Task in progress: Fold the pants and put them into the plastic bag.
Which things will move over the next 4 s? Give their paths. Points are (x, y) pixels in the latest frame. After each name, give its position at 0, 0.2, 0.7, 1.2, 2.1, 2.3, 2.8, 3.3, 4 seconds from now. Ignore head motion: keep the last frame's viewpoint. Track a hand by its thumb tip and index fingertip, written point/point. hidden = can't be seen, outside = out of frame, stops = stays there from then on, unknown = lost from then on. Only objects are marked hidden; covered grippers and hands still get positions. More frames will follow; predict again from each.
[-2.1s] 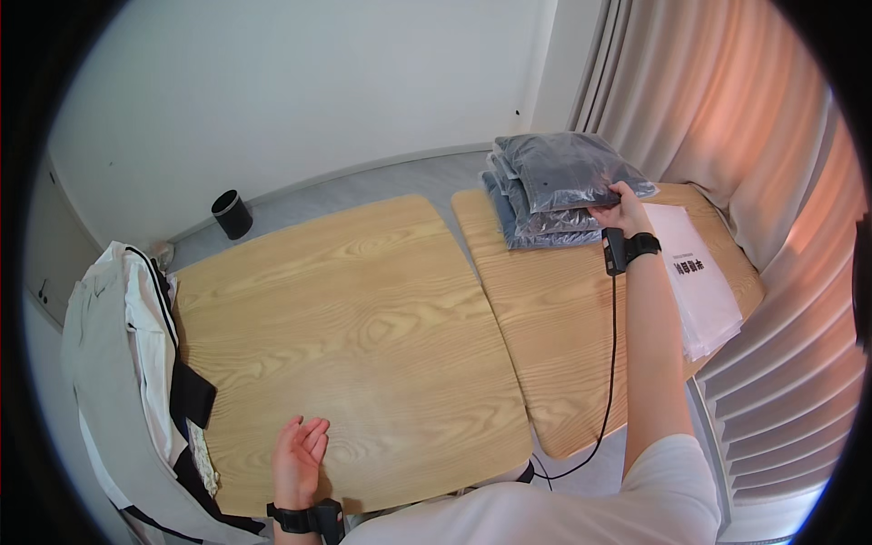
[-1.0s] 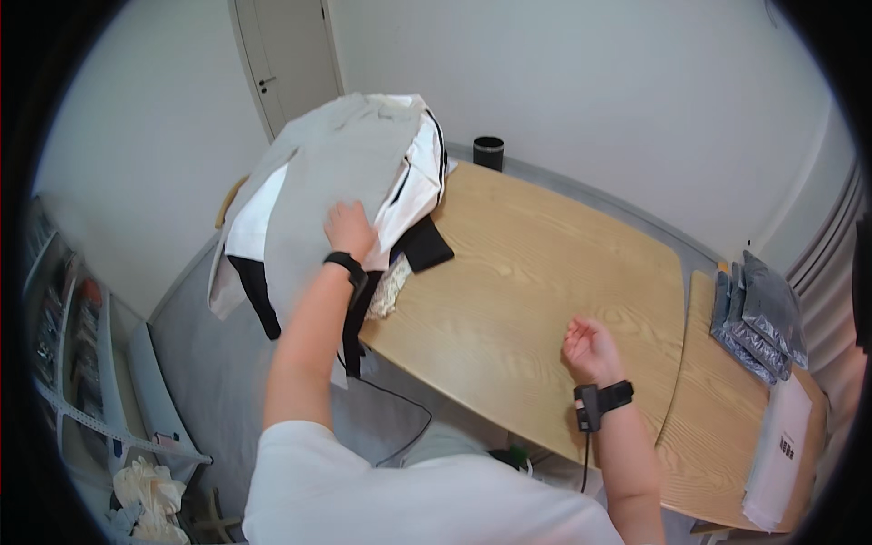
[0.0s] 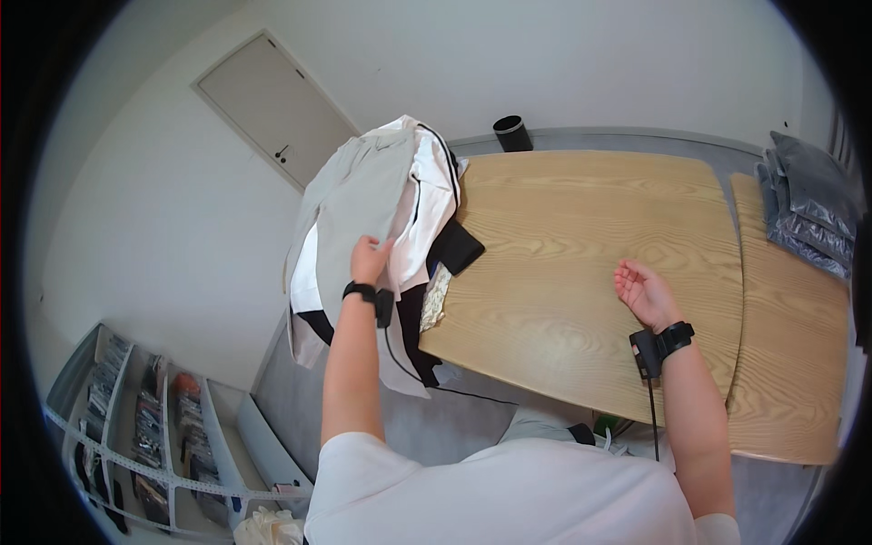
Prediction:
light beige pants: (354, 211) (352, 210) (372, 226) (470, 308) (457, 336) (399, 347) (278, 408) (335, 420) (353, 340)
left hand: (388, 240)/(375, 244) (381, 235)/(374, 242) (341, 203)/(357, 214) (535, 348)/(548, 336) (361, 260)/(358, 252) (274, 298)/(271, 287) (167, 398)/(155, 372) (242, 388)/(242, 381) (387, 342)/(361, 321)
right hand: (630, 261)/(623, 265) (632, 262)/(625, 265) (620, 267)/(615, 270) (567, 319)/(554, 315) (556, 336)/(544, 318) (527, 343)/(509, 323) (340, 328)/(341, 299) (372, 335)/(371, 328) (379, 304)/(366, 314)

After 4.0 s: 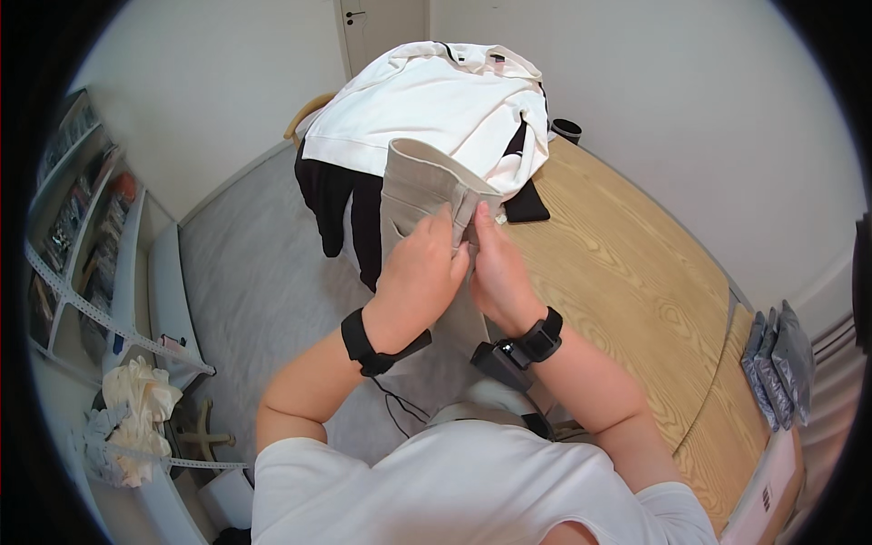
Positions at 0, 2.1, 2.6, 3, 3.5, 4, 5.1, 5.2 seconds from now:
light beige pants: (436, 225) (431, 106) (398, 90) (577, 225) (658, 363) (631, 380) (615, 372) (613, 370)
right hand: (484, 205)/(447, 205) (531, 364)/(561, 294) (488, 362)/(486, 355) (688, 441)/(691, 425) (740, 475)/(747, 471) (712, 511)/(716, 518) (731, 515)/(722, 515) (732, 513)/(722, 515)

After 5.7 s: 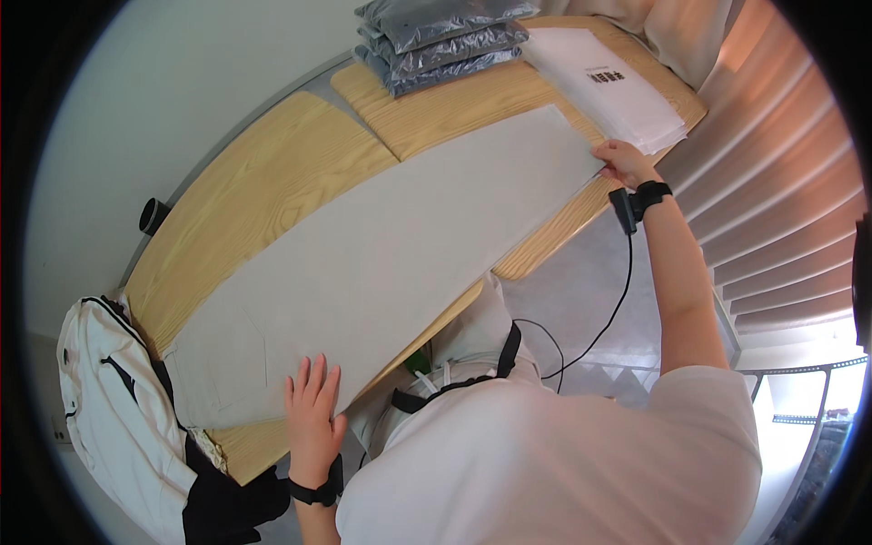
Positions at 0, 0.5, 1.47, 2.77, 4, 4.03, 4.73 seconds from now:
light beige pants: (388, 266) (380, 264) (328, 296) (312, 306) (305, 317) stops
left hand: (333, 417)/(336, 371) (342, 410)/(341, 368) (334, 398)/(312, 362) (269, 418)/(265, 408) (234, 404)/(234, 413) (237, 404)/(236, 415) (239, 402)/(241, 427)
right hand: (592, 147)/(596, 153) (577, 124)/(574, 127) (426, 348)/(386, 330) (417, 287)/(426, 279) (406, 266)/(421, 260) stops

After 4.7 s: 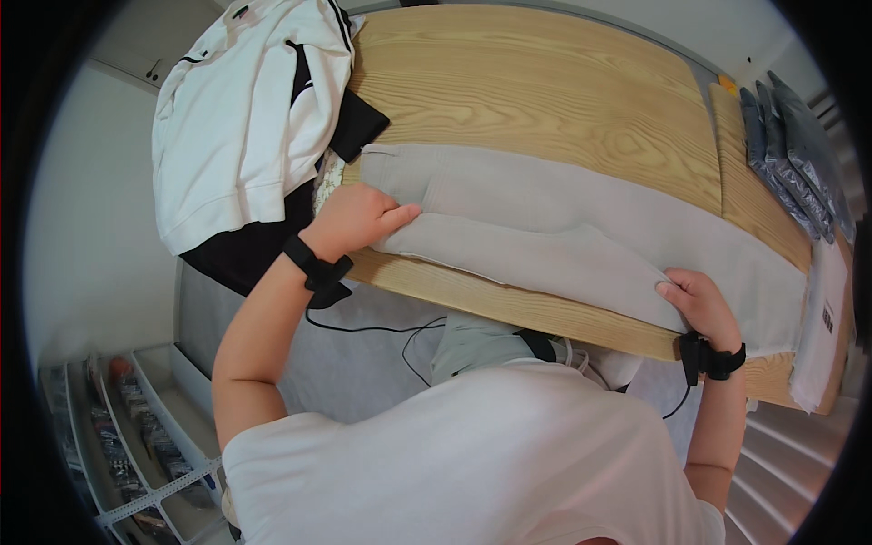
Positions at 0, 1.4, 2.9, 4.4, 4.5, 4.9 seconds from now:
light beige pants: (565, 229) (615, 240) (643, 252) (612, 247) stops
left hand: (414, 207)/(382, 224) (577, 317)/(599, 264) (577, 315)/(596, 262) (575, 306)/(606, 262) (575, 305)/(606, 261) unknown
right hand: (661, 287)/(668, 294) (635, 313)/(638, 277) (818, 329)/(811, 309) (745, 247)/(746, 215) (746, 230)/(747, 208) (747, 230)/(736, 222)

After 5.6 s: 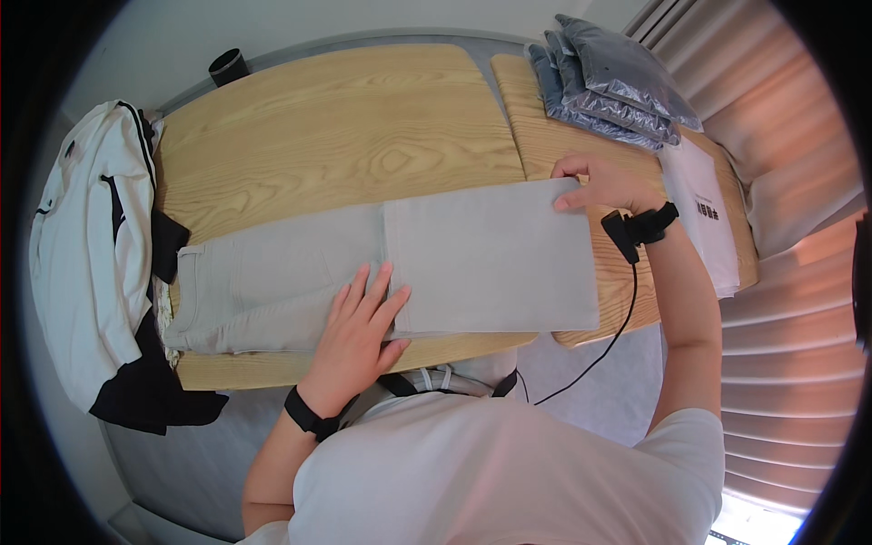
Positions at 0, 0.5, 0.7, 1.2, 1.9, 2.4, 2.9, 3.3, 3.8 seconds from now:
light beige pants: (402, 268) (402, 271) (407, 267) (411, 266) (410, 270) (393, 270) (393, 270) (393, 270) (348, 270)
right hand: (558, 210)/(555, 192) (559, 221)/(570, 196) (580, 267)/(593, 238) (592, 253)/(599, 231) (544, 203)/(564, 202) (562, 189)/(569, 180) (544, 292)/(545, 247) (480, 323)/(480, 276) (421, 333)/(402, 309)

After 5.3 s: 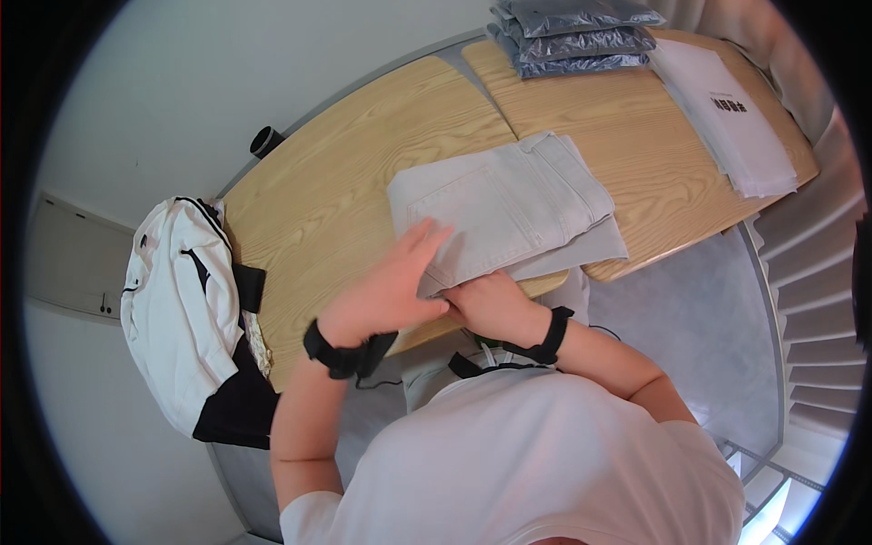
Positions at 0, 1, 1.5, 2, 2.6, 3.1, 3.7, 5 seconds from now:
clear plastic bag with black print: (725, 113) (725, 113) (725, 113) (725, 113) (725, 113) (721, 107) (734, 84) (500, 194)
left hand: (444, 298)/(452, 227) (443, 290)/(456, 239) (448, 292)/(471, 241) (444, 294)/(473, 245) (448, 294)/(466, 243) (453, 296)/(463, 240) (453, 300)/(460, 246) (414, 236)/(421, 198)
right hand: (452, 308)/(444, 290) (592, 187)/(582, 190) (607, 192)/(604, 186) (565, 237)/(551, 212) (614, 193)/(605, 174) (728, 144)/(734, 144) (743, 81)/(731, 73) (597, 186)/(590, 173)

